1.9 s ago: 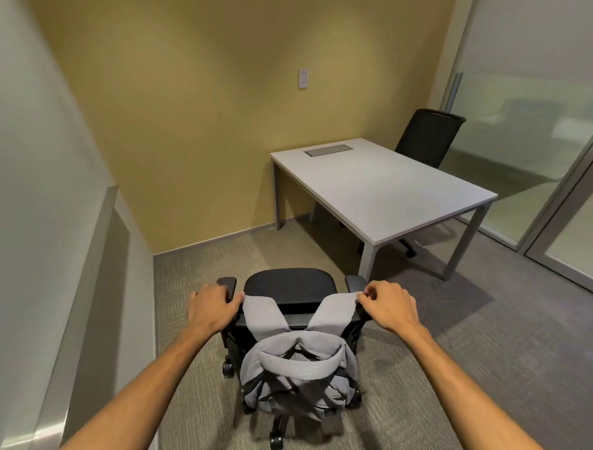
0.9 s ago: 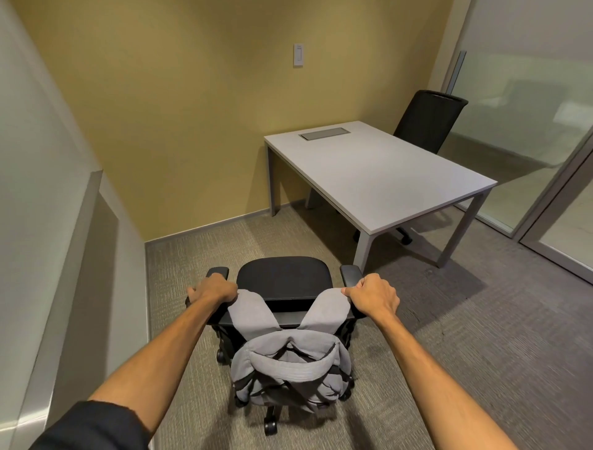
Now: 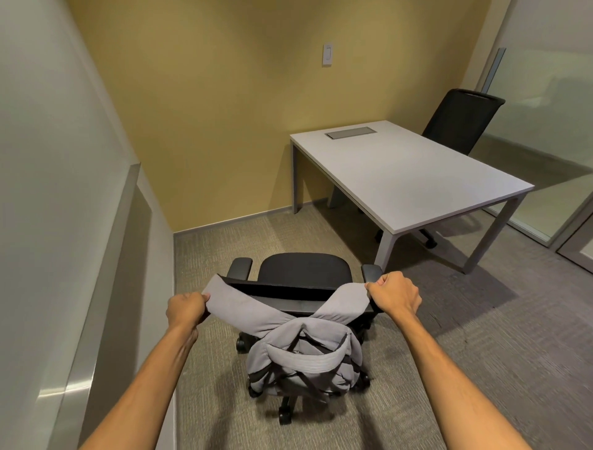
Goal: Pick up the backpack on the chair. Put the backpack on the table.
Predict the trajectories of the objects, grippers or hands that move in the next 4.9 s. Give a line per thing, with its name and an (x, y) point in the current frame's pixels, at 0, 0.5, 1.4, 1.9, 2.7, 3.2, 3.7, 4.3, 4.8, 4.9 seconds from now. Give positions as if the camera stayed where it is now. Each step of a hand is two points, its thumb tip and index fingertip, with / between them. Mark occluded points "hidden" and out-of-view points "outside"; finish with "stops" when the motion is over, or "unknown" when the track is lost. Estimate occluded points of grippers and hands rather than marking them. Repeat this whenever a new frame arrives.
gray backpack: (304, 354) (322, 374) (346, 394) (428, 398) (571, 310) (582, 274) (472, 155) (341, 150) (262, 119) (258, 117)
left hand: (206, 300)/(203, 304) (215, 329)/(215, 331) (255, 322)/(245, 333) (336, 339)/(319, 327) (444, 237)/(445, 205) (491, 107)/(478, 118) (421, 1)/outside (291, 152)/(280, 139) (226, 120)/(227, 118) (221, 116)/(223, 115)
right hand: (371, 284)/(377, 296) (376, 283)/(377, 292) (418, 311)/(421, 316) (502, 226)/(510, 231) outside outside (512, 150)/(522, 131) (397, 109)/(399, 111) (309, 100)/(318, 94) (299, 124)/(312, 109)

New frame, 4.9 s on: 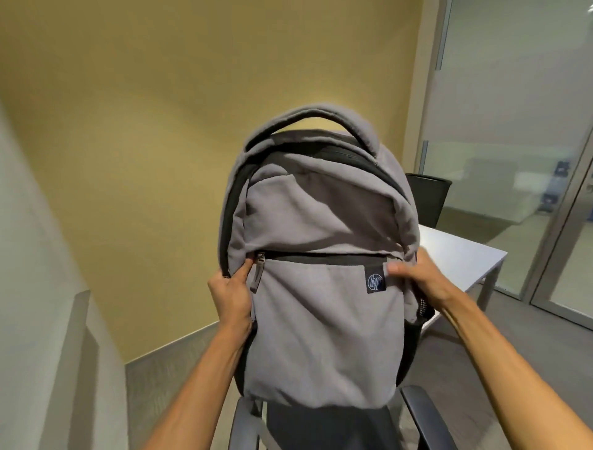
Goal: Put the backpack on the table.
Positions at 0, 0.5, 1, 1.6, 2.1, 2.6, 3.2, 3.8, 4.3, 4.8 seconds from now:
gray backpack: (321, 267) (312, 261) (309, 259) (303, 239) (302, 226) (295, 206) (295, 202) (294, 215) stops
left hand: (249, 258)/(251, 256) (260, 243)/(259, 242) (254, 237)/(254, 236) (252, 219)/(251, 216) (255, 205)/(254, 203) (252, 186)/(254, 187) (266, 186)/(265, 189) (275, 194)/(273, 198) stops
right hand: (377, 270)/(375, 244) (352, 259)/(356, 252) (320, 240)/(327, 243) (295, 219)/(312, 226) (285, 204)/(300, 214) (280, 186)/(292, 191) (289, 177)/(299, 184) (298, 189)/(304, 194) (296, 187)/(303, 190) (297, 186)/(306, 187)

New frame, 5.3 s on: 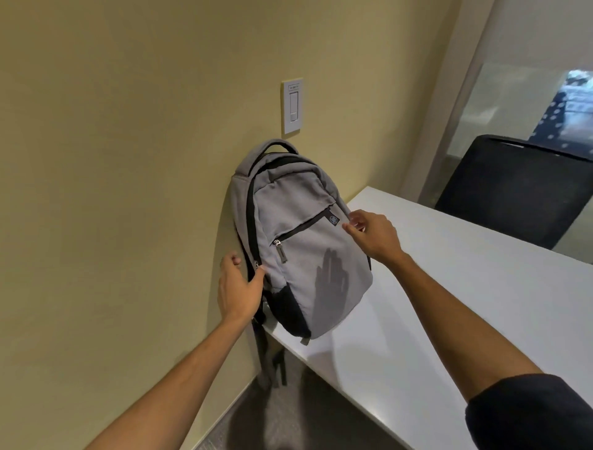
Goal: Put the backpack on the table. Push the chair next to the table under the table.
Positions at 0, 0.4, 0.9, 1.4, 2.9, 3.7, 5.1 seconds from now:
left hand: (263, 267)/(241, 256) (261, 339)/(261, 324) outside unknown
right hand: (343, 223)/(349, 218) (380, 309)/(388, 304) unknown

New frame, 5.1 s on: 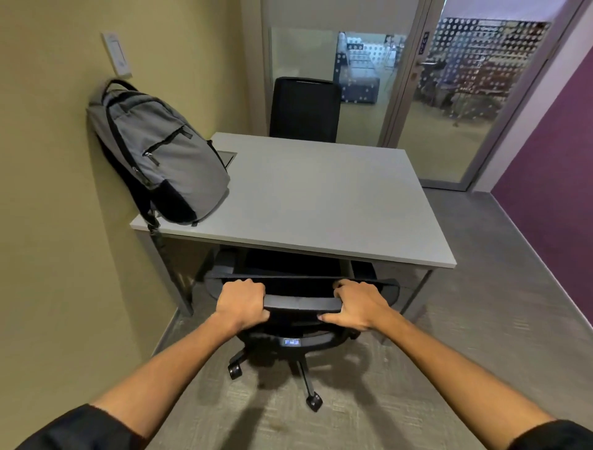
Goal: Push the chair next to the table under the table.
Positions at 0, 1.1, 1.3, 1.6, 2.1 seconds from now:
black office chair: (298, 306) (278, 258) (279, 254) (277, 246) (275, 248)
left hand: (265, 310)/(255, 304) (246, 245)/(244, 242) (247, 240)/(245, 238) (242, 234)/(239, 232) (242, 233)/(240, 228)
right hand: (316, 316)/(341, 308) (305, 252)/(313, 251) (305, 246)/(314, 247) (301, 243)/(309, 242) (299, 240)/(307, 241)

